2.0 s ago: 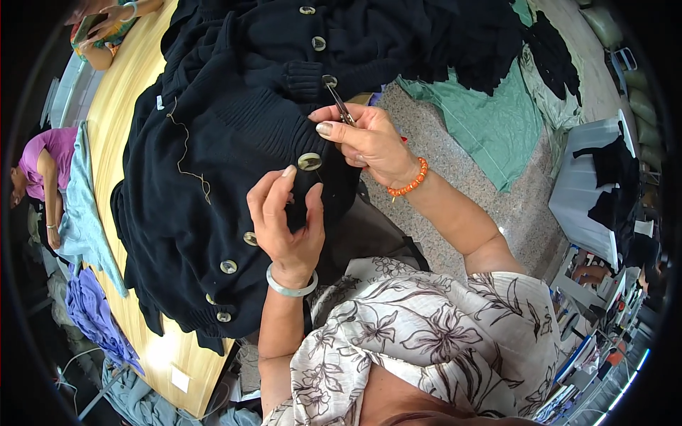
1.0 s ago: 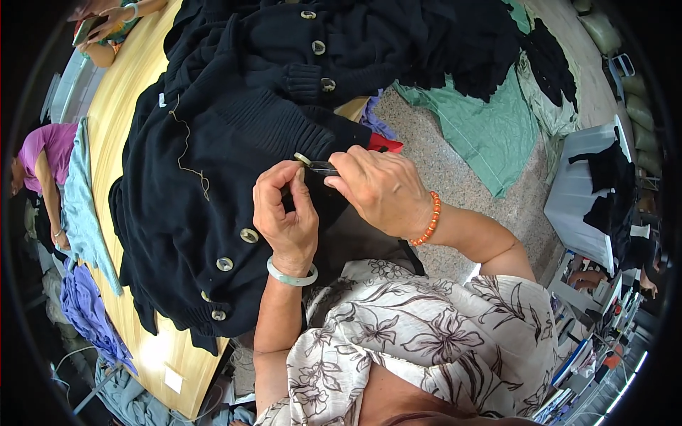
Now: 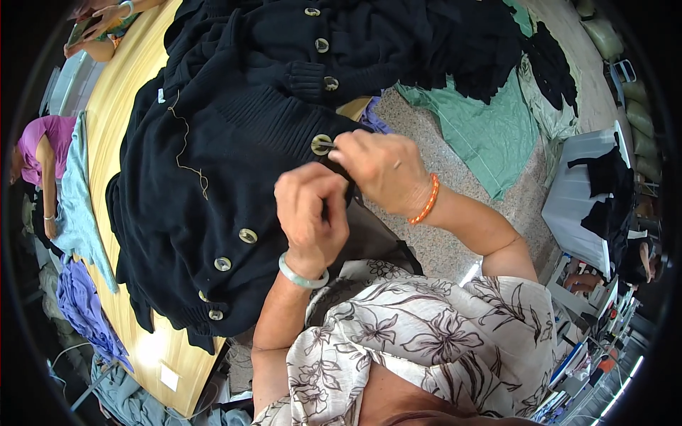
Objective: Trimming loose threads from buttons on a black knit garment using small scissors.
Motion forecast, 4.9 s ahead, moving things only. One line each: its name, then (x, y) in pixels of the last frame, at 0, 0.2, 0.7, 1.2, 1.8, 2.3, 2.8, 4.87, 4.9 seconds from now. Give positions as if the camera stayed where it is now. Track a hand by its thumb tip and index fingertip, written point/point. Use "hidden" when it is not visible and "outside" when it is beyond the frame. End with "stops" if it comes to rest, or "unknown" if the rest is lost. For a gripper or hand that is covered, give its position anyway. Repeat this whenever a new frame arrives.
small metal thread snips: (332, 146) (370, 119) (341, 130) (352, 121) (340, 140) (354, 121) (337, 113) hidden hidden
black knit cardigan with buttons: (226, 181) (226, 181) (229, 179) (231, 176) (231, 177) (206, 206) (200, 196) outside outside
left hand: (341, 186)/(340, 185) (395, 256)/(379, 249) (319, 178)/(301, 146) (315, 159)/(309, 143) (318, 162)/(307, 138) (325, 154)/(315, 133) (306, 146)/(296, 129) outside outside
right hand: (336, 154)/(348, 145) (341, 140)/(357, 117) (323, 148)/(318, 127) (338, 140)/(332, 126) (327, 151)/(326, 130) (335, 134)/(330, 118) (318, 120)/(315, 110) unknown

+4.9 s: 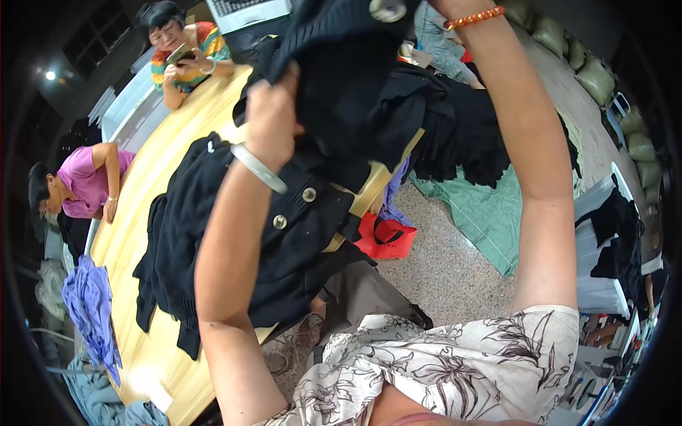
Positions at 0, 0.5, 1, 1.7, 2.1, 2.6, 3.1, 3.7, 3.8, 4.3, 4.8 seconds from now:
small metal thread snips: hidden hidden hidden hidden hidden hidden hidden (358, 172) (349, 181) (299, 245) (283, 271)
black knit cardigan with buttons: (341, 69) (189, 209) (230, 247) (233, 269) (210, 278) (242, 242) (217, 245) (225, 264) stops
left hand: (292, 80)/(288, 73) (60, 235)/(61, 223) (250, 338)/(240, 318) (223, 336)/(219, 325) (161, 330)/(171, 327) (161, 279)/(151, 262) (163, 314)/(156, 290) (220, 324)/(197, 312) (218, 323)/(198, 312) (218, 326)/(212, 332) (225, 315)/(210, 308)
right hand: outside (184, 67)/(180, 64) (350, 303)/(343, 285) (408, 228)/(400, 228) (373, 81)/(359, 71) (232, 151)/(225, 138) (275, 101)/(264, 94) (346, 173)/(344, 166) (338, 184)/(332, 177) (290, 240)/(277, 238) (275, 263)/(265, 265)

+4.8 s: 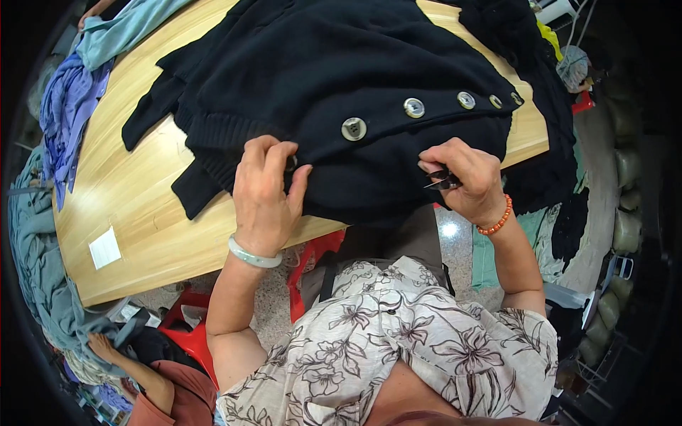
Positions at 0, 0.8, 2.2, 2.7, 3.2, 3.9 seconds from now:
small metal thread snips: (443, 180) (440, 191) (419, 195) (416, 194) (416, 197) (399, 197)
left hand: (301, 171)/(291, 151) (276, 176)/(267, 152) (305, 165)/(284, 154) (305, 146)/(289, 137) (285, 161)/(286, 159) (306, 152)/(293, 143)
right hand: (433, 162)/(431, 157) (428, 173)/(428, 170) (412, 180)/(407, 175) (409, 177)/(405, 173) (407, 180)/(405, 174) (390, 185)/(391, 178)

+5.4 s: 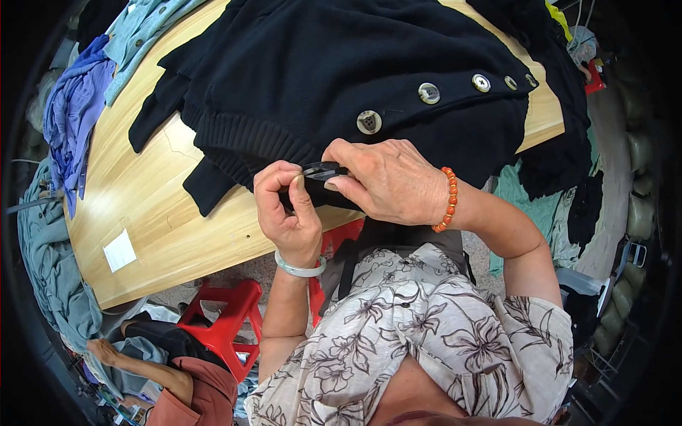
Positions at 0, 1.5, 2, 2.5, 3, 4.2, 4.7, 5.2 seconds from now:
small metal thread snips: (325, 171) (354, 202) (447, 164) (440, 165) (406, 158) (380, 173) (381, 175) (415, 191)
black knit cardigan with buttons: (360, 101) (365, 103) (387, 89) (384, 87) (383, 93) (384, 98) (384, 98) (392, 93)
left hand: (300, 176)/(295, 173) (307, 231)/(300, 236) (372, 134)/(359, 103) (363, 129)/(360, 120) (350, 146)/(351, 142) (374, 173)/(372, 169) (372, 171)/(370, 167) (411, 235)/(389, 230)
right hand: (335, 180)/(340, 163) (357, 213)/(361, 194) (430, 173)/(436, 159) (426, 174)/(433, 159) (404, 176)/(411, 155) (386, 186)/(396, 170) (384, 183)/(395, 173) (415, 203)/(420, 185)

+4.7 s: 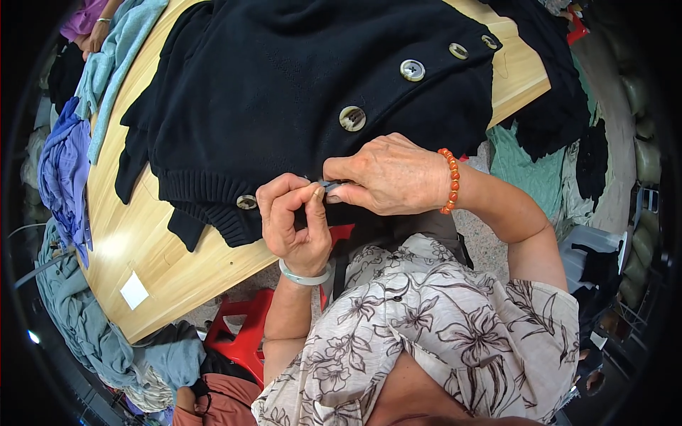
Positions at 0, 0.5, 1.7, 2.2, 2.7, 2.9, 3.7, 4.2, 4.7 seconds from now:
small metal thread snips: (332, 187) (374, 195) (397, 146) (363, 148) (367, 166) (368, 168) (377, 167) stops
black knit cardigan with buttons: (320, 106) (328, 98) (339, 93) (342, 93) (347, 97) (346, 98) (348, 100) stops
left hand: (320, 186)/(314, 186) (369, 246)/(342, 248) (327, 136)/(330, 130) (339, 139)/(336, 137) (355, 170)/(351, 168) (351, 173)/(347, 171) (353, 178)/(348, 170) (361, 175)/(355, 173) (358, 173)/(354, 171)
right hand: (336, 195)/(349, 182) (374, 210)/(380, 188) (395, 162)/(406, 141) (369, 162)/(378, 143) (376, 181)/(384, 161) (376, 183)/(385, 162) (389, 184)/(401, 164) (385, 181)/(398, 166) (379, 177)/(391, 167)

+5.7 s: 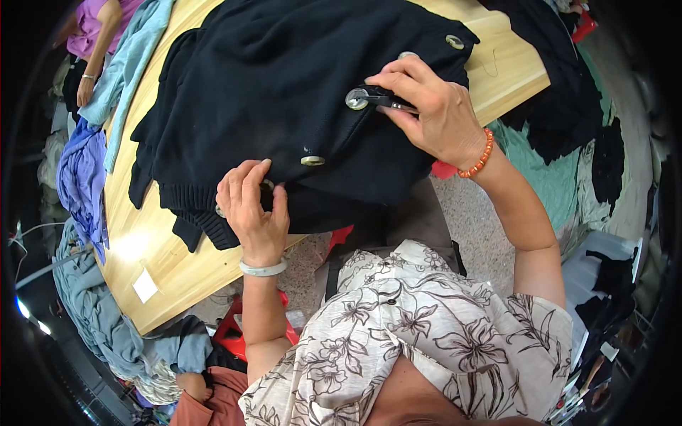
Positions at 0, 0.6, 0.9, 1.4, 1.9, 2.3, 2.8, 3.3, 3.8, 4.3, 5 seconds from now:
small metal thread snips: (387, 99) (417, 80) (434, 79) (420, 115) (424, 122) (422, 123) (419, 122) (365, 156) (345, 161) (342, 165) (339, 168)
black knit cardigan with buttons: (309, 117) (279, 134) (288, 126) (303, 111) (316, 110) (316, 112) (315, 109) (312, 113) (313, 111) stops
left hand: (275, 188)/(264, 163) (251, 216)/(232, 210) (237, 217)/(225, 200) (213, 239)/(201, 214) (347, 148)/(335, 119) (328, 151)/(337, 130) (316, 156)/(320, 152) (319, 162)/(318, 157) (327, 165)/(323, 165) (325, 166)/(321, 164) (325, 170)/(321, 169)
right hand: (388, 107)/(381, 84) (420, 84)/(408, 67) (431, 80)/(420, 63) (429, 102)/(417, 96) (436, 110)/(426, 104) (433, 110)/(424, 105) (429, 114)/(423, 104) (365, 170)/(377, 155) (350, 174)/(364, 164) (351, 176)/(367, 171) (345, 176)/(361, 173)

